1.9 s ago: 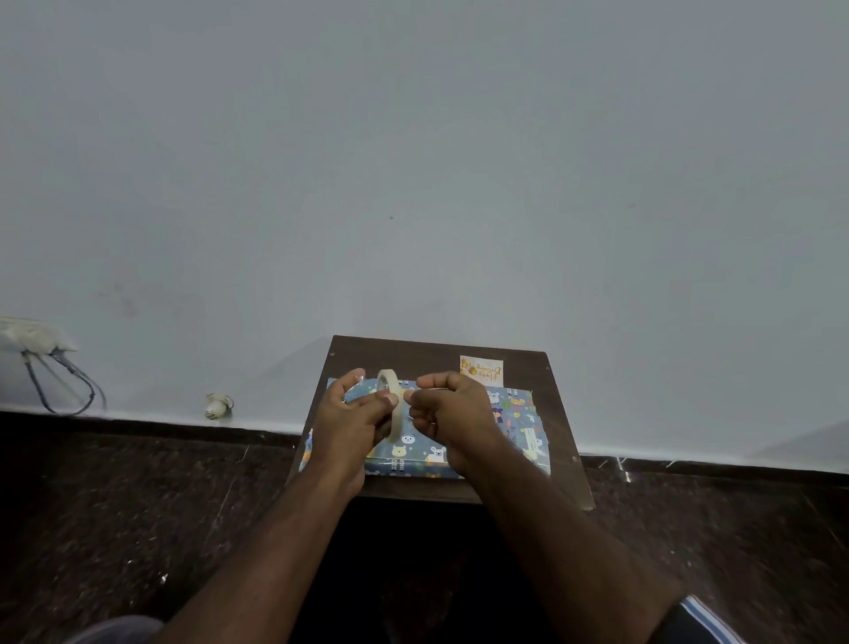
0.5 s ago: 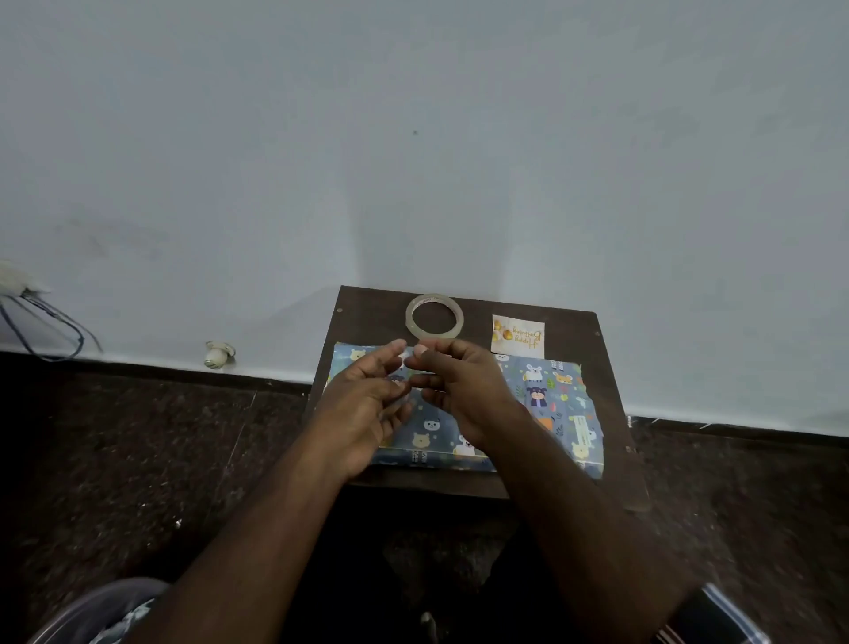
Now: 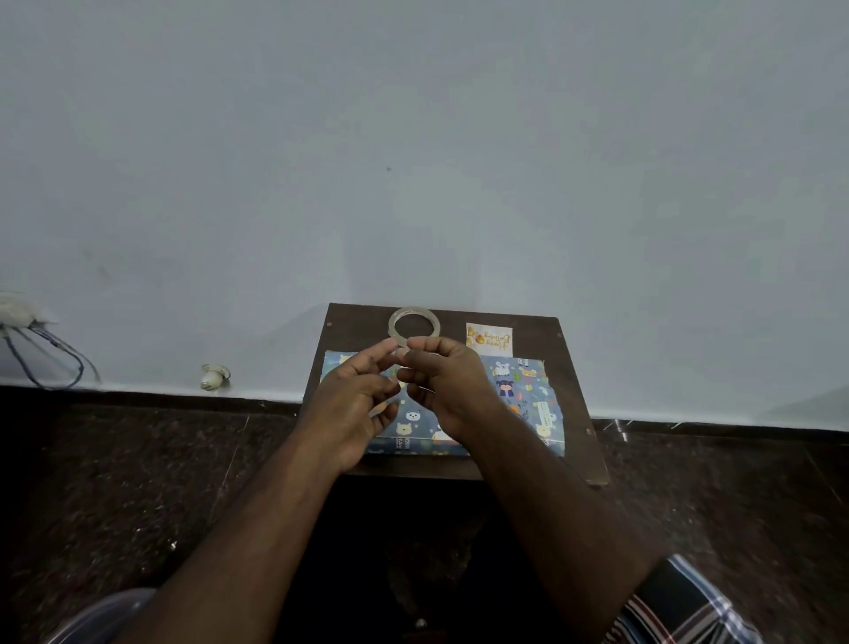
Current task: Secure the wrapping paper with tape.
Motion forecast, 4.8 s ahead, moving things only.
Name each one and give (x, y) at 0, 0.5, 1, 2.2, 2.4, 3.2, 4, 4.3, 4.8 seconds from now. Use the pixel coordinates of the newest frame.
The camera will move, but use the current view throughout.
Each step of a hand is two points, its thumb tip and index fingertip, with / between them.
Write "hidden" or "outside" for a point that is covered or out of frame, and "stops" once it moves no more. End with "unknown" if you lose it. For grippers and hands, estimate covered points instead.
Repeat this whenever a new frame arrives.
small piece of clear tape: (401, 351) (476, 404) (453, 451) (445, 447) (445, 447) (442, 445) (440, 445) (440, 445) hidden
left hand: (395, 385)/(402, 342) (393, 419)/(416, 383) (404, 461)/(433, 418) (404, 458)/(440, 418) (404, 459)/(440, 419) (408, 456)/(439, 417) (400, 460)/(426, 410) (393, 454)/(423, 410) (379, 449)/(401, 406)
right hand: (400, 357)/(403, 348) (473, 413)/(482, 412) (450, 476)/(455, 458) (440, 467)/(441, 451) (439, 466)/(442, 450) (435, 481)/(433, 444) (433, 483)/(440, 443) (443, 474)/(445, 437) (453, 467)/(447, 426)

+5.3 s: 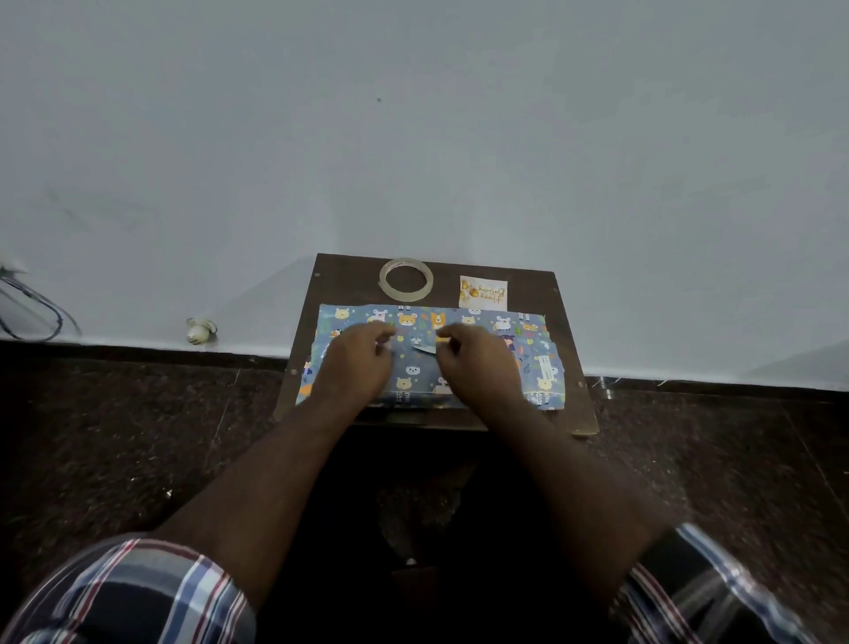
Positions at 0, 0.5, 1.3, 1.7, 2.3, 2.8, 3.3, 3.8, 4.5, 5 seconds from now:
roll of clear tape: (406, 280) (403, 278) (384, 314) (403, 329) (425, 374) (409, 381) (400, 398) (408, 393) (403, 405) (399, 403)
red and black scissors: (428, 351) (428, 351) (428, 351) (428, 351) (428, 351) (428, 351) (428, 351) (428, 351) (457, 360) (456, 356)
left hand: (384, 345)/(392, 330) (386, 334)/(392, 327) (396, 330)/(387, 306) (421, 348)/(404, 315) (415, 332)/(426, 314) (404, 326)/(412, 321) (406, 322)/(415, 325) (404, 320)/(414, 321) (401, 344)/(415, 319) (400, 342)/(412, 318)
right hand: (444, 340)/(439, 328) (425, 293)/(415, 291) (420, 324)/(415, 318) (429, 333)/(433, 314) (423, 316)/(417, 290) (411, 356)/(420, 306) (394, 369)/(405, 337) (398, 361)/(407, 336) (464, 342)/(467, 327) (469, 363)/(469, 351)

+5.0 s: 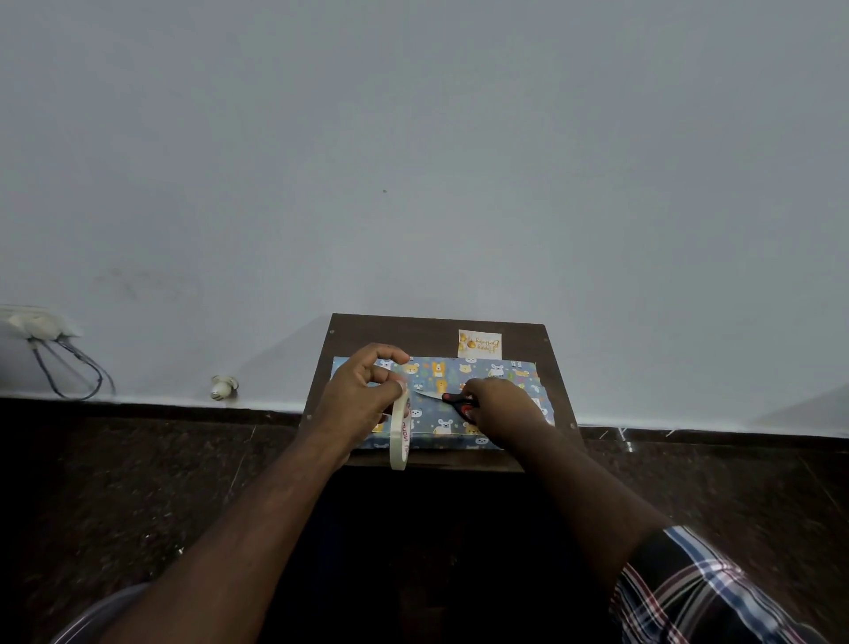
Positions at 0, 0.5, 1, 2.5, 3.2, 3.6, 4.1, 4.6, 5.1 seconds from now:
roll of clear tape: (399, 434) (394, 436) (393, 434) (391, 429) (394, 424) (396, 412) (387, 395) (397, 382) (413, 331)
red and black scissors: (454, 400) (450, 366) (440, 390) (456, 392) hidden hidden hidden (464, 397) (464, 397)
left hand: (400, 382)/(409, 361) (393, 386)/(400, 366) (392, 384)/(400, 361) (391, 383)/(384, 347) (395, 389)/(385, 346) (402, 390)/(377, 343) (391, 380)/(364, 356) (386, 366)/(360, 347) (379, 390)/(378, 370)
right hand: (465, 405)/(465, 394) (461, 384)/(457, 369) (466, 399)/(454, 389) (467, 401)/(473, 398) (405, 376)/(402, 358) (410, 381)/(403, 367) (411, 386)/(414, 371) (401, 404)/(403, 397) (432, 348)/(419, 346)

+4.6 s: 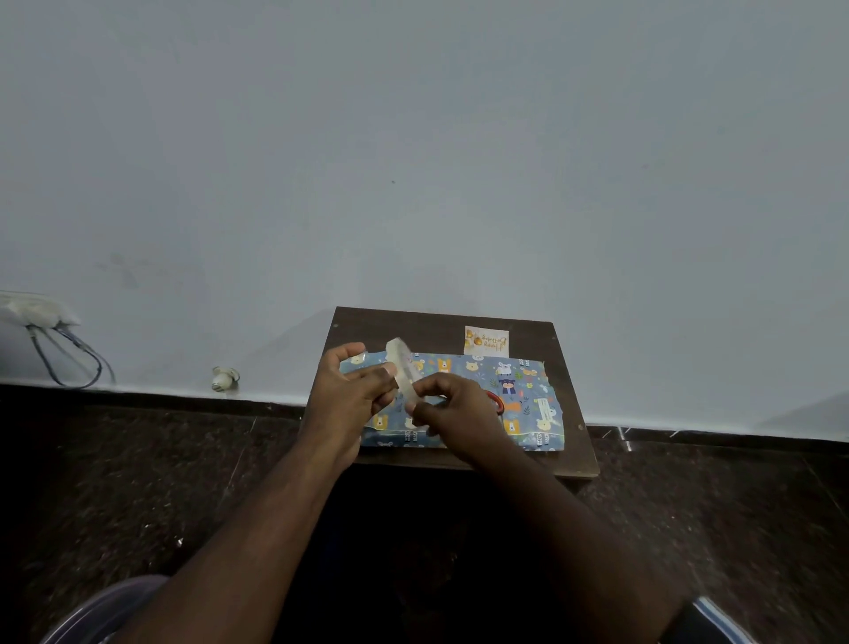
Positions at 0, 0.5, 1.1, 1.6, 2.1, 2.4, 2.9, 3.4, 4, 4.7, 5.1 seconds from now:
roll of clear tape: (403, 381) (419, 329) (413, 335) stops
small piece of clear tape: hidden (388, 372) (389, 376) (396, 385) (403, 393) (452, 412) (414, 445) (403, 438) stops
left hand: (392, 365)/(365, 345) (384, 388)/(383, 368) (379, 398)/(388, 374) (375, 402)/(389, 379) (384, 402)/(398, 384) (376, 408)/(403, 388) (382, 452)/(401, 415) (371, 450)/(392, 413) (393, 442)/(409, 422) (390, 448)/(407, 415) (390, 449)/(409, 415)
right hand: (407, 405)/(410, 397) (438, 346)/(425, 343) (397, 378)/(401, 370) (408, 394)/(410, 387) (406, 400)/(415, 393) (445, 420)/(453, 416) (418, 471)/(421, 453) (401, 464)/(407, 443) (406, 452)/(409, 438) (405, 454)/(404, 442) (401, 467)/(400, 445)

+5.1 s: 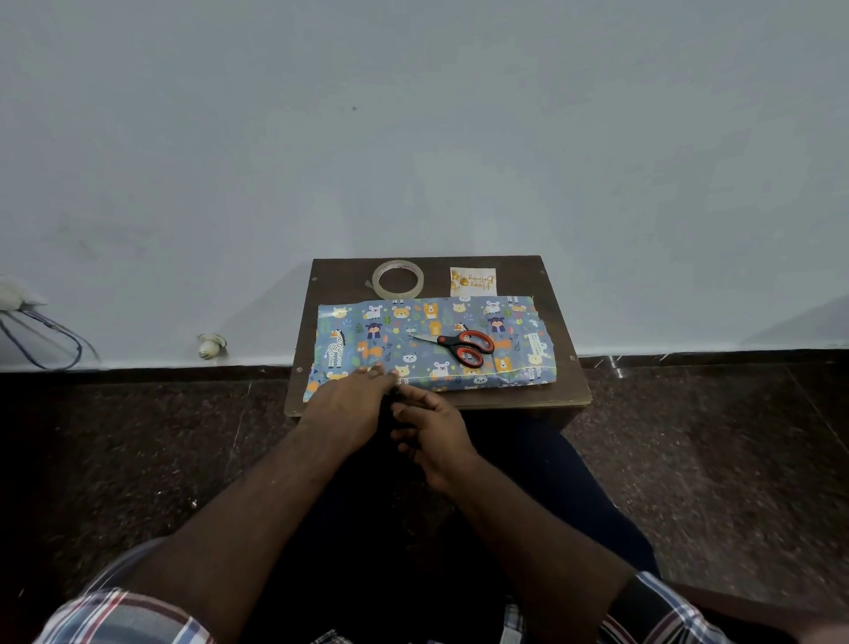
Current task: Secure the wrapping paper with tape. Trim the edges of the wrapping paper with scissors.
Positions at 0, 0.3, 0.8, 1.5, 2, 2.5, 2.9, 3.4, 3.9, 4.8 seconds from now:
red and black scissors: (455, 344) (455, 344) (455, 344) (445, 341) (416, 349) (417, 351) (417, 349) (576, 325) (536, 345) (483, 356)
gift wrapped in blue animal-print paper: (428, 345) (428, 345) (428, 345) (428, 345) (432, 346) (433, 347) (430, 344) (424, 346) (392, 354) (374, 359)
left hand: (382, 396)/(399, 360) (382, 397)/(397, 362) (375, 401)/(390, 361) (348, 382)/(355, 355) (319, 370)/(319, 367) (319, 355)/(316, 365) (316, 364)/(304, 355) (421, 386)/(427, 337) (393, 388)/(395, 346) (426, 401)/(442, 341)
right hand: (395, 412)/(391, 391) (394, 410)/(387, 390) (446, 376)/(443, 360) (445, 349)/(448, 343) (427, 352)/(423, 346) (428, 352)/(422, 348) (426, 351)/(421, 347) (554, 330)/(556, 339) (519, 363)/(523, 358) (474, 362)/(472, 355)

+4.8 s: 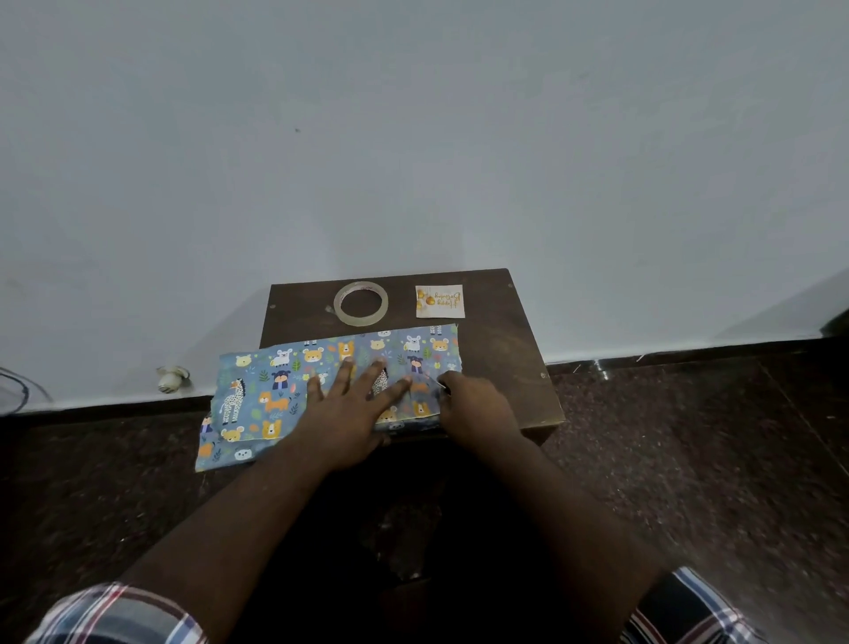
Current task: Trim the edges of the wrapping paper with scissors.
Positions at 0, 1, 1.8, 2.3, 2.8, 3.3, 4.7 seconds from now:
red and black scissors: (444, 388) (457, 379) (463, 375) (464, 411) (451, 443) (433, 455) (430, 468)
gift wrapped in blue animal-print paper: (336, 392) (296, 402) (290, 405) (295, 405) (291, 407) (285, 404) (283, 405)
left hand: (392, 434)/(406, 369) (428, 408)/(413, 384) (418, 430)/(417, 430) (432, 416)/(446, 427) (430, 414)/(437, 428) (415, 423)/(422, 431) (418, 423)/(424, 432)
right hand: (439, 390)/(438, 381) (454, 383)/(461, 376) (463, 390)/(471, 396) (461, 424)/(460, 414) (448, 454)/(444, 449) (427, 467)/(423, 461) (426, 473)/(419, 471)

